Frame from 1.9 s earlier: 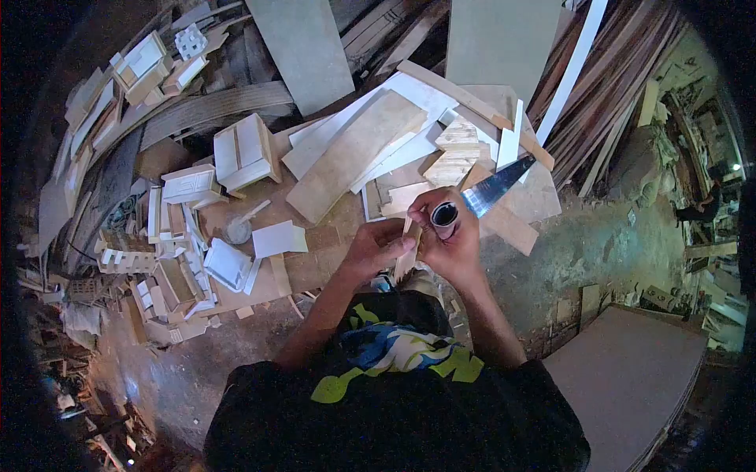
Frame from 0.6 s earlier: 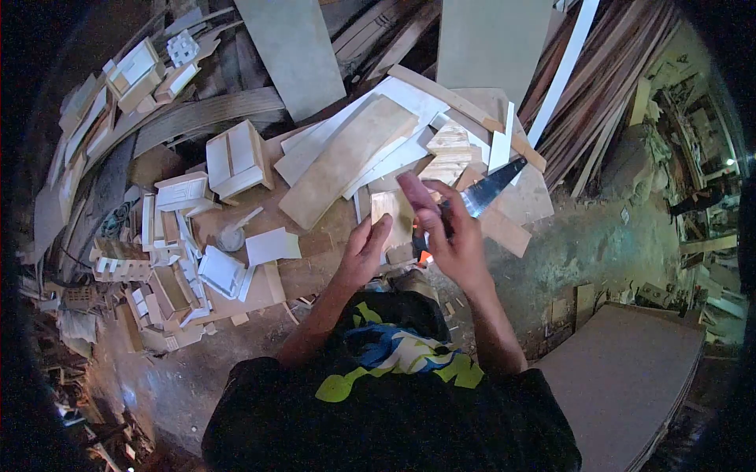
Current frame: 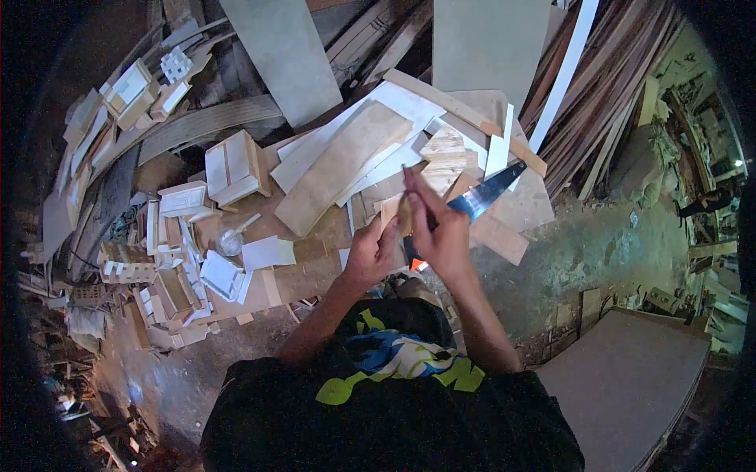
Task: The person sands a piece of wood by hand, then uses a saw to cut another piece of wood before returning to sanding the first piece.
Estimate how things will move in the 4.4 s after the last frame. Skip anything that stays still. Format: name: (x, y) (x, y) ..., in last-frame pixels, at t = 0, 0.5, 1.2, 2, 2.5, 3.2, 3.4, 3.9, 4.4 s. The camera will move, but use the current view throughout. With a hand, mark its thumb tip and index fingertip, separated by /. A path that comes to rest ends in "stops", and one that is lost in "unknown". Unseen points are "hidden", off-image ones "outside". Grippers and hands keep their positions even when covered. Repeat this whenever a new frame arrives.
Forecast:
small square plywood piece: (392, 215) (429, 206) (436, 188) (442, 190) (440, 201) (434, 212) stops
reddish sandpaper roll: (419, 195) (464, 178) (481, 198) (495, 188) (479, 197) (477, 199) (471, 198) (472, 194) (463, 190)
left hand: (394, 228)/(395, 213) (426, 219)/(427, 194) (418, 209)/(445, 184) (431, 209)/(457, 190) (441, 208)/(441, 203) (441, 217)/(444, 201) (445, 216)/(447, 204) (441, 215)/(436, 202) (438, 210)/(443, 203)
right hand: (413, 202)/(411, 175) (460, 183)/(459, 156) (481, 202)/(473, 176) (496, 195)/(493, 173) (480, 206)/(486, 179) (476, 203)/(478, 170) (469, 199)/(465, 171) (468, 196)/(468, 163) (469, 195)/(463, 167)

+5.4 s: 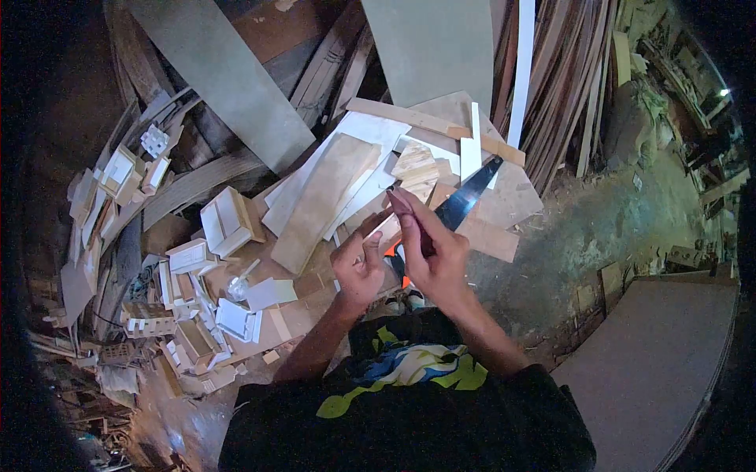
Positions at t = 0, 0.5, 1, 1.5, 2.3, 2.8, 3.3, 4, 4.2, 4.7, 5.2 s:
small square plywood piece: (384, 231) (368, 222) (380, 221) (379, 221) (384, 222) (403, 240) (408, 241) (405, 236) (413, 238) (431, 265) (415, 247)
reddish sandpaper roll: (408, 212) (412, 207) (409, 196) (437, 173) (411, 195) (448, 189) (446, 212) (459, 222) (469, 222) (460, 226) (476, 224)
left hand: (374, 235)/(377, 222) (359, 226)/(377, 212) (361, 225)/(371, 207) (369, 227)/(369, 218) (378, 221)/(382, 215) (396, 245)/(393, 233) (380, 257)/(397, 231) (392, 234)/(392, 223) (402, 240)/(401, 231) (401, 246)/(404, 237) (399, 251)/(401, 248)
right hand: (412, 217)/(407, 188) (413, 209)/(401, 184) (405, 203)/(399, 175) (434, 176)/(431, 158) (409, 201)/(403, 177) (444, 185)/(439, 169) (451, 216)/(442, 196) (438, 229)/(435, 230) (436, 235)/(441, 226) (443, 248)/(444, 221) (447, 241)/(453, 235)

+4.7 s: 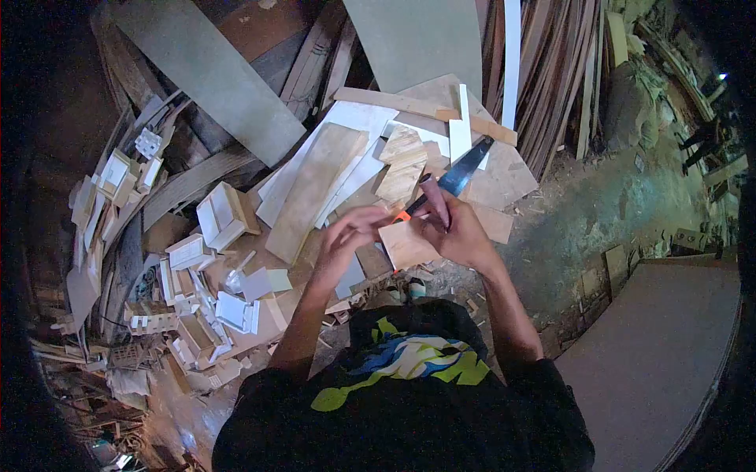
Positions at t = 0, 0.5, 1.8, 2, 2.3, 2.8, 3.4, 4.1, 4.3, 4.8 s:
small square plywood piece: (408, 243) (391, 225) (377, 214) (366, 218) (358, 220) (329, 223) (301, 239) (281, 252) (280, 248) (286, 243)
reddish sandpaper roll: (436, 202) (453, 200) (401, 184) (380, 190) (408, 178) (364, 186) (325, 220) (287, 224) stops
left hand: (375, 225)/(380, 216) (374, 230)/(378, 228) (378, 222)/(377, 216) (371, 222)/(369, 218) (350, 231)/(349, 226) (321, 236)/(320, 228) (293, 252)/(292, 243) (281, 253)/(279, 244) (281, 250)/(279, 241) (284, 243)/(286, 231)
right hand: (419, 225)/(419, 198) (423, 218)/(430, 212) (406, 187)/(400, 167) (380, 197)/(373, 174) (411, 181)/(402, 163) (362, 197)/(350, 174) (330, 227)/(316, 212) (288, 227)/(279, 211) stops

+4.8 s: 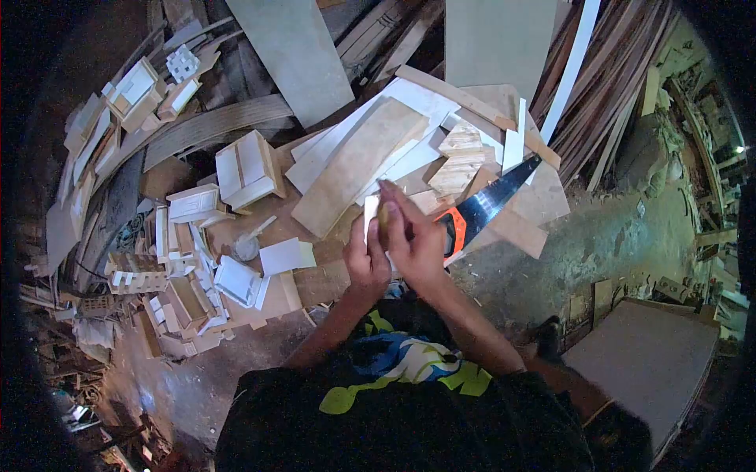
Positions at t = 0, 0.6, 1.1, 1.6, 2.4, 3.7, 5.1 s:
small square plywood piece: (374, 219) (384, 220) (377, 219) (380, 221) (381, 218) (371, 227) (402, 212)
reddish sandpaper roll: (393, 205) (412, 191) (403, 200) (395, 204) (402, 191) (400, 217) (441, 193)
left hand: (375, 220)/(374, 205) (374, 225)/(374, 208) (374, 219)/(375, 202) (384, 225)/(381, 206) (382, 225)/(375, 205) (360, 233)/(372, 215) (385, 211)/(390, 202)
right hand: (396, 206)/(388, 185) (409, 193)/(406, 170) (399, 205)/(395, 181) (403, 204)/(395, 182) (397, 194)/(390, 173) (400, 222)/(386, 206) (441, 198)/(440, 172)

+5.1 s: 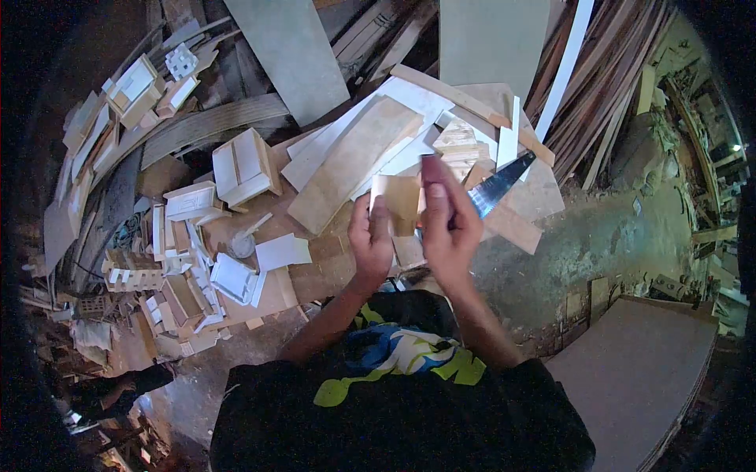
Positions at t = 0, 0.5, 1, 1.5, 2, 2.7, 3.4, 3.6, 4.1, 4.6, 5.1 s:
small square plywood piece: (396, 204) (395, 218) (396, 210) (398, 221) (390, 222) (395, 225) (394, 226) (396, 223) (397, 219) (408, 217) (412, 219)
reddish sandpaper roll: (433, 183) (444, 198) (415, 237) (426, 205) (414, 206) (419, 211) (414, 220) (417, 214) (417, 211) (435, 189) (436, 186)
left hand: (379, 203)/(384, 195) (389, 213)/(387, 198) (379, 205)/(391, 193) (398, 222)/(397, 201) (395, 226)/(394, 206) (397, 226)/(398, 209) (401, 226)/(402, 211) (405, 223)/(406, 207) (405, 220)/(404, 203) (406, 219)/(404, 200) (408, 225)/(408, 208)
right hand: (433, 187)/(432, 163) (443, 202)/(444, 189) (417, 248)/(415, 226) (426, 209)/(429, 180) (409, 220)/(403, 196) (417, 219)/(410, 197) (416, 226)/(409, 207) (421, 223)/(414, 202) (420, 216)/(413, 195) (427, 196)/(420, 177) (425, 196)/(419, 175)

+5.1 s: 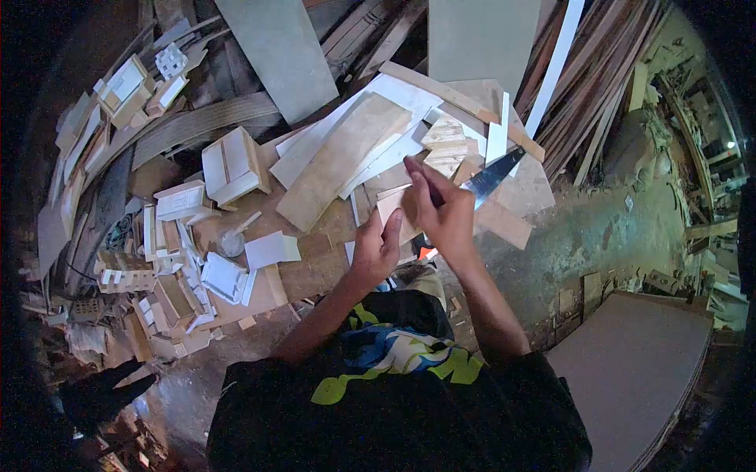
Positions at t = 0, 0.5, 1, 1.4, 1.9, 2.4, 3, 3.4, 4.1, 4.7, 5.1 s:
small square plywood piece: (398, 214) (394, 218) (388, 219) (380, 222) (387, 212) (391, 217) (384, 215) (375, 233) (368, 236) (418, 198) (463, 236)
reddish sandpaper roll: (421, 179) (417, 185) (409, 190) (377, 199) (451, 179) (437, 197) (462, 173) (409, 231) hidden hidden (375, 212)
hand saw with orange handle: (476, 190) (476, 190) (476, 190) (476, 190) (476, 190) (476, 190) (476, 190) (476, 190) (452, 200) (541, 179) (589, 252)
left hand: (394, 219)/(394, 202) (395, 221)/(392, 205) (392, 221)/(383, 199) (391, 224)/(383, 196) (381, 202)/(384, 189) (394, 221)/(392, 204) (386, 218)/(385, 204) (375, 226)/(376, 220) (365, 229)/(362, 222) (417, 199)/(416, 200) (453, 239)/(473, 240)
right hand: (409, 190)/(404, 169) (413, 188)/(406, 168) (398, 205)/(390, 184) (379, 202)/(369, 183) (453, 175)/(440, 176) (434, 203)/(434, 179) (452, 177)/(455, 160) (405, 229)/(410, 228) (404, 230)/(420, 219) (481, 232)/(487, 229) (506, 306)/(515, 301)

